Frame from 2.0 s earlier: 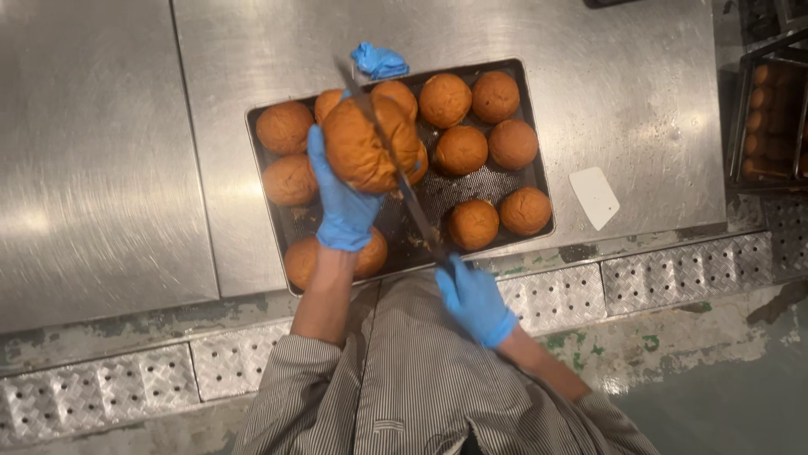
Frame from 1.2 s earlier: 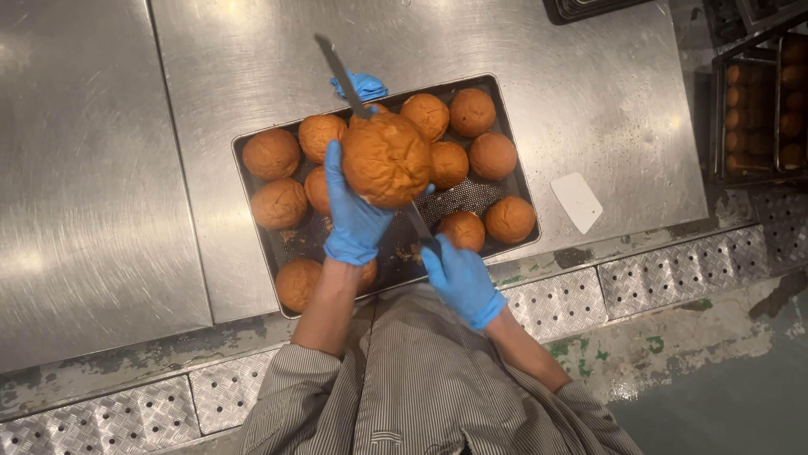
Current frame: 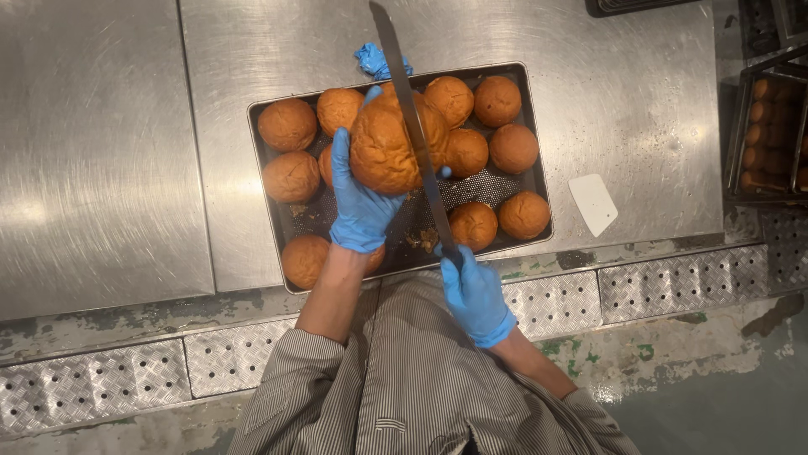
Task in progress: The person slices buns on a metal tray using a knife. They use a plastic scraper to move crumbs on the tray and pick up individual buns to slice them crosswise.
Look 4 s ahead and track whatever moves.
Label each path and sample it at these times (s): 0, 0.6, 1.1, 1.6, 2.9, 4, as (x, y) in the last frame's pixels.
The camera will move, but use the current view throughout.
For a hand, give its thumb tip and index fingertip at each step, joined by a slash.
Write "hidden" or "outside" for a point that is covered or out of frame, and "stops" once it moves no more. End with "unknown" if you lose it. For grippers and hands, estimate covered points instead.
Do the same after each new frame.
long serrated bread knife: (423, 154) (401, 190) (397, 192) (389, 188) (477, 208) (417, 162)
round golden-brown bun: (396, 140) (359, 135) (364, 141) (364, 143) (411, 230) (411, 230)
round golden-brown bun: (370, 255) (370, 255) (370, 255) (370, 255) (356, 260) (411, 181)
left hand: (338, 133)/(381, 101) (310, 137)/(342, 101) (312, 135)/(347, 102) (316, 135)/(357, 113) (367, 272)/(363, 246) (364, 162)/(394, 147)
right hand: (444, 265)/(446, 248) (436, 275)/(434, 263) (430, 272)/(434, 260) (426, 262)/(432, 255) (506, 276)/(502, 271) (444, 262)/(449, 249)

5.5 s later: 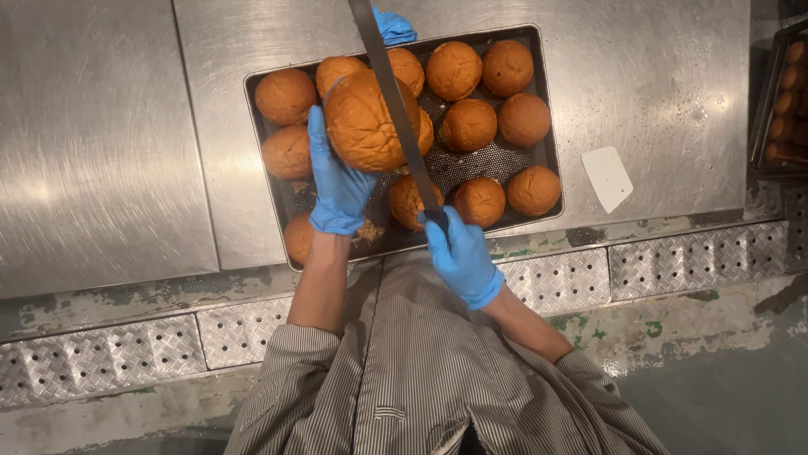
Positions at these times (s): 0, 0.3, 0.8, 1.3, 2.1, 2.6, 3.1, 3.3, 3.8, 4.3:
long serrated bread knife: (399, 114) (385, 160) (373, 164) (366, 168) (399, 115) (398, 117) (387, 164) (364, 133) (459, 218) (459, 180)
round golden-brown bun: (371, 120) (335, 109) (343, 122) (339, 119) (371, 124) (371, 130) (342, 129) (349, 129) (293, 170) (377, 225)
left hand: (309, 113)/(357, 87) (276, 100)/(319, 67) (284, 115)/(326, 91) (280, 115)/(324, 81) (318, 126)/(349, 89) (327, 130)/(360, 102) (309, 133)/(346, 109) (317, 130)/(353, 104) (262, 162)/(283, 152) (366, 211)/(346, 193)
right hand: (428, 224)/(424, 214) (431, 255)/(438, 237) (420, 248)/(428, 224) (416, 242)/(423, 222) (426, 233)/(428, 219) (425, 235)/(425, 229) (428, 248)/(430, 231) (401, 208)/(410, 191) (502, 272)/(496, 267) (497, 245)/(490, 243)

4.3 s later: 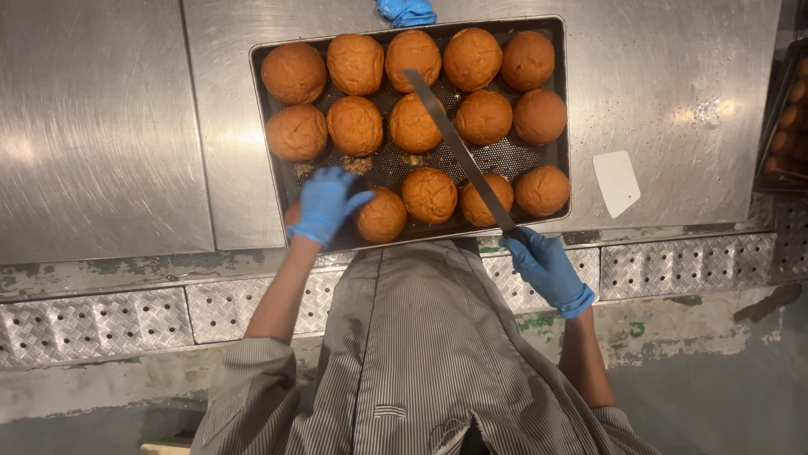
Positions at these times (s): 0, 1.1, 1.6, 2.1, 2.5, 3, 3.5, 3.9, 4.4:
long serrated bread knife: (473, 174) (430, 142) (415, 179) (408, 182) (388, 177) (427, 110) (398, 170) (393, 128) (404, 129)
round golden-brown bun: (307, 221) (407, 150) (377, 121) (390, 138) (348, 122) (383, 121) (356, 125) (379, 136) (423, 152)
left hand: (372, 198)/(352, 177) (361, 135)/(401, 123) (323, 121)/(355, 86) (328, 131)/(371, 95) (279, 106)/(323, 68) (304, 117)/(349, 85) (288, 102)/(338, 69) (316, 103)/(363, 73) (352, 112)/(395, 89)
right hand: (507, 245)/(498, 242) (456, 243)/(458, 229) (451, 269)/(459, 259) (439, 261)/(450, 245) (449, 251)/(458, 236) (447, 234)/(446, 224) (439, 254)/(446, 239) (437, 230)/(448, 211) (439, 224)/(452, 205)

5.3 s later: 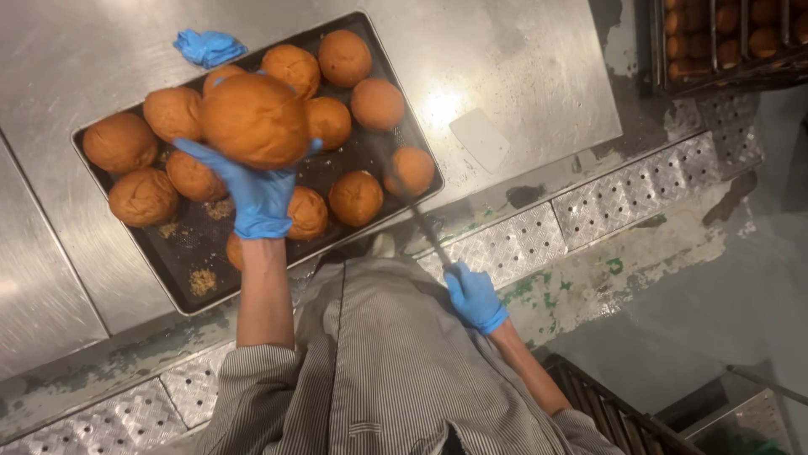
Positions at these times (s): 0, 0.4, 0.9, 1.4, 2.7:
long serrated bread knife: (410, 202) (395, 135) (367, 139) (354, 147) (242, 167)
round golden-brown bun: (256, 121) (357, 148) (344, 144) (331, 150) (223, 169)
left hand: (189, 142)/(245, 93) (294, 138)/(332, 111) (284, 142)/(325, 107) (277, 145)/(304, 111) (159, 189)/(200, 146)
right hand: (443, 278)/(445, 268) (418, 248)/(418, 237) (408, 250)/(409, 240) (399, 242)/(404, 236) (319, 226)/(330, 219)

